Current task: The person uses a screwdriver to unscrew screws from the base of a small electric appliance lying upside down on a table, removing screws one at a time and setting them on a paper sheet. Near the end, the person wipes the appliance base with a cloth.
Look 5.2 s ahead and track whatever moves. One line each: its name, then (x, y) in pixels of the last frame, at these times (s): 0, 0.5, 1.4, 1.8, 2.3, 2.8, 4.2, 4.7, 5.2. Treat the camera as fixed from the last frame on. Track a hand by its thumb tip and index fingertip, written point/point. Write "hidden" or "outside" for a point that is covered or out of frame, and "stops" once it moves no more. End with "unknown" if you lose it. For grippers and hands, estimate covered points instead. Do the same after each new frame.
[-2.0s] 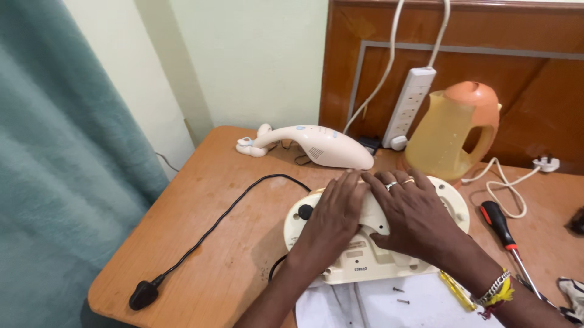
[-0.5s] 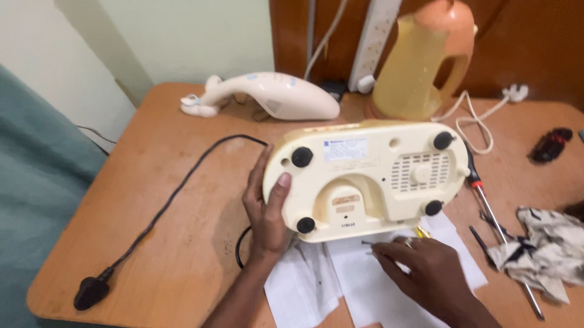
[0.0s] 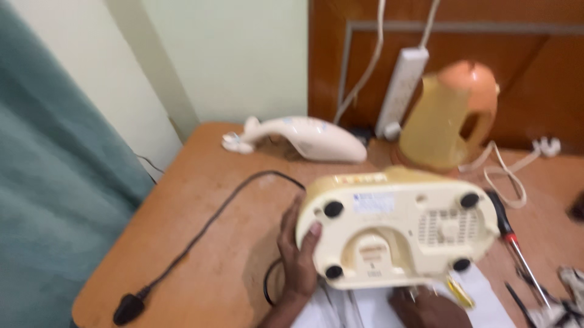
cream appliance base: (396, 230) (401, 218) (394, 189) (390, 199) (392, 215) (400, 218) stops
small yellow screwdriver: (456, 290) (456, 290) (456, 290) (456, 290) (448, 271) (411, 234) (337, 209) stops
left hand: (318, 224)/(303, 195) (323, 211)/(312, 188) (326, 177)/(320, 163) (320, 190)/(314, 173) (319, 206)/(307, 185) (326, 211)/(315, 188) (328, 212)/(316, 189) stops
right hand: (400, 297)/(393, 283) (386, 236)/(378, 224) (344, 171)/(327, 158) (480, 276)/(463, 264) (452, 270)/(455, 255) (442, 253)/(439, 231) (365, 236)/(353, 209) (371, 235)/(352, 210) (363, 232)/(345, 206)

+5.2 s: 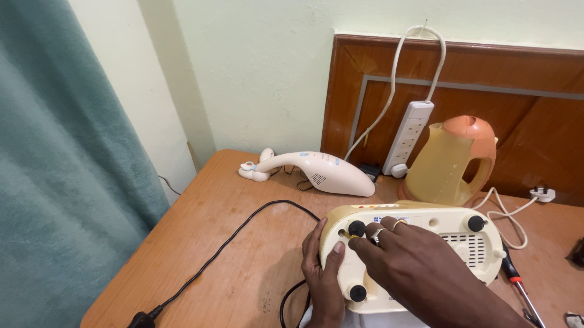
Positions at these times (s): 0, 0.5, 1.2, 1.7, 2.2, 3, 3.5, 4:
cream appliance base: (411, 257) (409, 253) (405, 251) (405, 252) (404, 250) (393, 219) (397, 225) (412, 257)
small yellow screwdriver: (352, 239) (349, 232) hidden hidden hidden (331, 187) (344, 210) (364, 245)
left hand: (340, 245)/(328, 221) (338, 240)/(326, 218) (331, 239)/(320, 219) (331, 240)/(319, 219) (330, 239)/(319, 219) (330, 203)/(327, 192) (331, 209)/(323, 198) (341, 248)/(329, 221)
right hand: (372, 265)/(355, 238) (370, 260)/(345, 232) (362, 250)/(352, 239) (365, 254)/(343, 234) (362, 255)/(352, 244) (338, 180)/(335, 179) (343, 191)/(350, 191) (369, 266)/(368, 245)

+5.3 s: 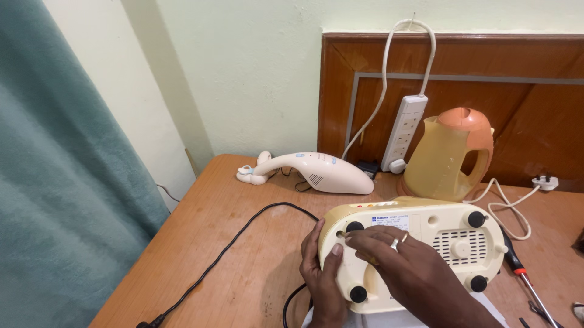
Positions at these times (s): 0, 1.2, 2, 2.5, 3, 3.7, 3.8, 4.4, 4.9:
cream appliance base: (412, 252) (391, 202) (393, 211) (403, 227) (402, 227) (407, 232) (407, 233) (407, 236) (410, 238)
small yellow screwdriver: (349, 237) (327, 158) hidden hidden hidden hidden hidden hidden hidden
left hand: (338, 246)/(324, 221) (329, 180)/(326, 174) (330, 202)/(324, 189) (334, 217)/(322, 202) (334, 216)/(323, 202) (336, 219)/(325, 202) (336, 222)/(324, 202) stops
right hand: (369, 260)/(354, 234) (323, 166)/(330, 155) (335, 193)/(349, 176) (343, 200)/(340, 186) (344, 204)/(335, 191) (360, 208)/(346, 194) (352, 210)/(337, 196) (363, 213)/(365, 207) (362, 213)/(360, 194)

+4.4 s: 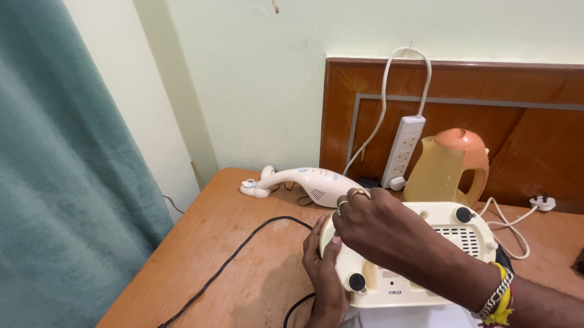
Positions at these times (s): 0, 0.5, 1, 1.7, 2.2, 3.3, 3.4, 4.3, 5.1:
right hand: (363, 228)/(365, 222) (362, 228)/(361, 209) (368, 227)/(361, 214) (360, 233)/(350, 220) (373, 236)/(359, 219) (368, 237)/(356, 211) (375, 241)/(360, 218) (370, 235)/(378, 231) (374, 243)/(366, 225)

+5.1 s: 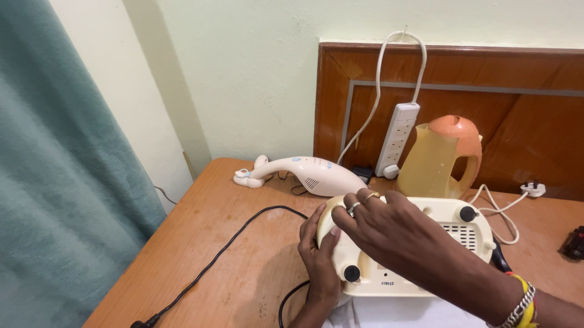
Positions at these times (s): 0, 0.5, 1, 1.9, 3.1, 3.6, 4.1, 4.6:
right hand: (367, 230)/(359, 214) (360, 224)/(363, 221) (357, 229)/(347, 214) (365, 221)/(371, 216) (352, 227)/(370, 225) (360, 237)/(350, 223) (358, 232)/(355, 218) (361, 228)/(364, 228)

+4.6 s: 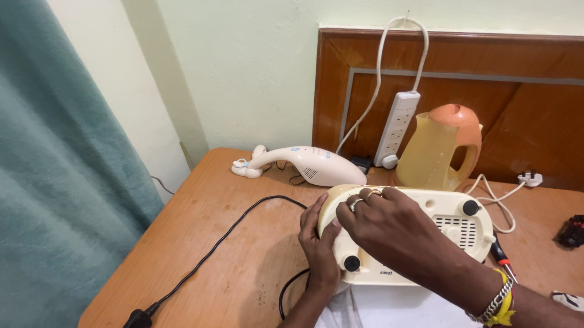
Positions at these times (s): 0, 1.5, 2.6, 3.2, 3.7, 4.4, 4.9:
cream appliance base: (405, 235) (402, 235) (389, 226) (383, 224) (387, 230) (385, 227) (390, 233)
small yellow screwdriver: hidden (361, 214) (404, 285) (402, 282) (405, 290) (424, 267) (402, 285)
left hand: (338, 221)/(328, 196) (333, 220)/(325, 194) (312, 217)/(306, 198) (322, 240)/(310, 218) (319, 247)/(310, 229) (317, 249)/(306, 232) (325, 248)/(310, 224)
right hand: (360, 217)/(363, 217) (360, 232)/(367, 218) (393, 282)/(383, 256) (395, 278)/(382, 264) (409, 294)/(400, 279) outside/(431, 317) outside

